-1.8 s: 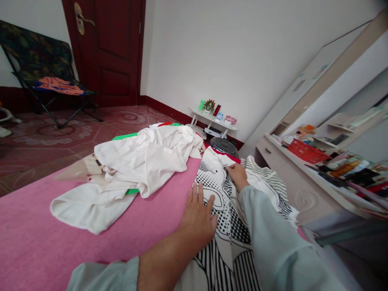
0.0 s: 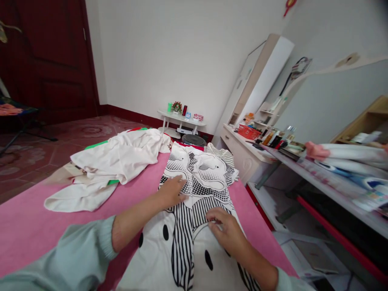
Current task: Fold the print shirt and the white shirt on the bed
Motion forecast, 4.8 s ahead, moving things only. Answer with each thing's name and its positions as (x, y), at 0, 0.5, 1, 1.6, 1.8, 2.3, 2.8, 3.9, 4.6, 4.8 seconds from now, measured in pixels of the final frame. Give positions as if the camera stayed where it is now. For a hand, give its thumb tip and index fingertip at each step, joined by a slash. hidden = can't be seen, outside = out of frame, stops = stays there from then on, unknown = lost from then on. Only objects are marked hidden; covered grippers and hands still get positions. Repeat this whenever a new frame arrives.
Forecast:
black-and-white print shirt: (195, 204) (197, 200) (198, 197) (189, 200) (188, 205) (188, 217) (181, 195) (185, 192) (185, 212) (185, 209)
left hand: (185, 195)/(186, 182) (189, 188)/(190, 178) (189, 188)/(188, 177) (178, 177)/(180, 170) (178, 179)/(181, 173) (178, 177)/(180, 172) (171, 169)/(171, 161) (192, 154)/(194, 148) (180, 213)/(189, 199) (178, 209)/(183, 208)

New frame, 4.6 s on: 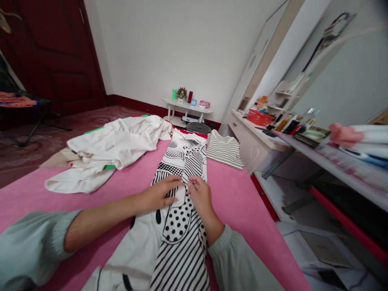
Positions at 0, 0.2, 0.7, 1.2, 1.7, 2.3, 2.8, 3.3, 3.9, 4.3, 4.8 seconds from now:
black-and-white print shirt: (181, 198) (181, 196) (182, 183) (189, 179) (189, 181) (188, 181) (187, 181) stops
left hand: (175, 199)/(186, 186) (173, 195)/(179, 194) (190, 169)/(190, 171) (190, 173)/(191, 164) (190, 172)/(191, 166) (189, 172)/(190, 167) (188, 170)/(189, 168) (186, 168)/(188, 166) (183, 164)/(184, 157) (183, 164)/(184, 160) (182, 164)/(180, 159)
right hand: (191, 183)/(189, 180) (192, 187)/(187, 180) (189, 185)/(184, 182) (203, 141)/(204, 137) (207, 142)/(208, 142) (186, 144)/(187, 142) (192, 149)/(187, 149) (184, 150)/(185, 152) (185, 141)/(185, 139) stops

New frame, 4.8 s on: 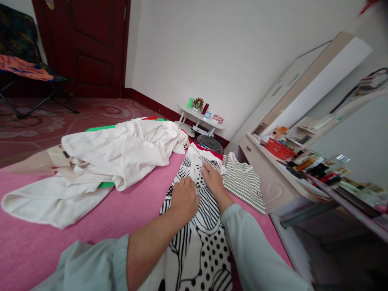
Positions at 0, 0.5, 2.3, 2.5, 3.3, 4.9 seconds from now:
black-and-white print shirt: (197, 220) (195, 235) (207, 240) (199, 207) (196, 242) (198, 233)
left hand: (199, 195)/(196, 187) (191, 190)/(194, 186) (192, 204)/(186, 204) (192, 185)/(186, 189) unknown
right hand: (205, 165)/(204, 161) (210, 212)/(211, 194) (246, 215)/(236, 214) (228, 201)/(227, 200) outside (243, 197)/(238, 192)

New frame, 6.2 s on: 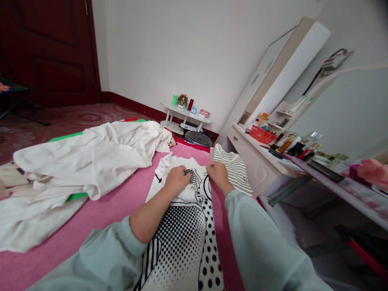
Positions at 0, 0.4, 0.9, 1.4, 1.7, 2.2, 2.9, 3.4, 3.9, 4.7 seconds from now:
black-and-white print shirt: (182, 222) (182, 224) (175, 224) (175, 227) (176, 228) (180, 229) (180, 223) stops
left hand: (189, 175)/(188, 176) (190, 174)/(188, 173) (192, 157)/(191, 160) (190, 150)/(189, 151) (193, 147)/(191, 149) (190, 141)/(191, 143) (194, 176)/(197, 165) (197, 174)/(204, 170) (189, 165)/(188, 160) (198, 170)/(198, 165)
right hand: (209, 169)/(207, 171) (197, 176)/(196, 177) (202, 175)/(199, 174) (186, 177)/(186, 176) (187, 173)/(186, 173) (192, 179)/(191, 175) (201, 175)/(205, 169) (199, 177)/(199, 175) (206, 179)/(203, 178) (203, 169)/(203, 172)

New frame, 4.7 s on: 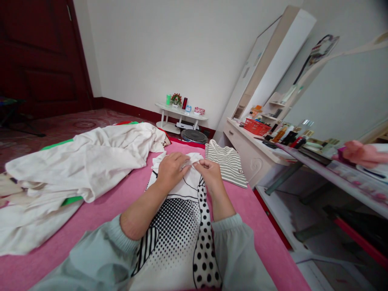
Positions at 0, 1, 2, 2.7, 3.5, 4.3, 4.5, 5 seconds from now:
left hand: (190, 165)/(190, 160) (187, 160)/(182, 168) (161, 164)/(154, 164) (159, 166)/(163, 162) (166, 170)/(155, 169) (175, 153)/(172, 154) (178, 167)/(179, 164) (164, 194)/(172, 189)
right hand: (194, 163)/(194, 166) (195, 168)/(193, 161) (179, 176)/(178, 173) (174, 184)/(171, 182) (200, 173)/(204, 175) (200, 172)/(202, 160) (199, 170)/(200, 157) (203, 175)/(204, 170)

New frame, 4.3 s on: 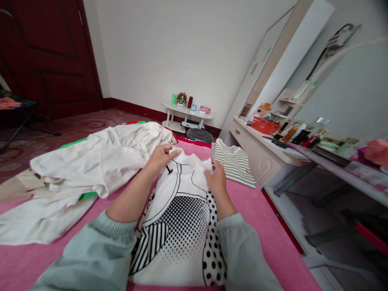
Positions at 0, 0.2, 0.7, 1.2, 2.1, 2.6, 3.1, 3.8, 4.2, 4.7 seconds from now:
black-and-white print shirt: (181, 214) (180, 214) (180, 218) (181, 219) (182, 215) (184, 211) (182, 207) stops
left hand: (183, 152)/(180, 153) (186, 166)/(187, 163) (173, 192)/(180, 188) (174, 187)/(181, 185) (178, 163)/(175, 153) (173, 162)/(162, 152) (166, 156)/(169, 152) (193, 176)/(190, 164) (190, 173)/(189, 163) (172, 204)/(174, 186)
right hand: (207, 171)/(209, 160) (206, 169)/(208, 157) (210, 175)/(211, 169) (214, 187)/(210, 184) (208, 172)/(210, 160) (206, 172)/(209, 162) (205, 169)/(207, 158) (204, 169)/(209, 156) (192, 173)/(195, 165) (200, 207)/(202, 190)

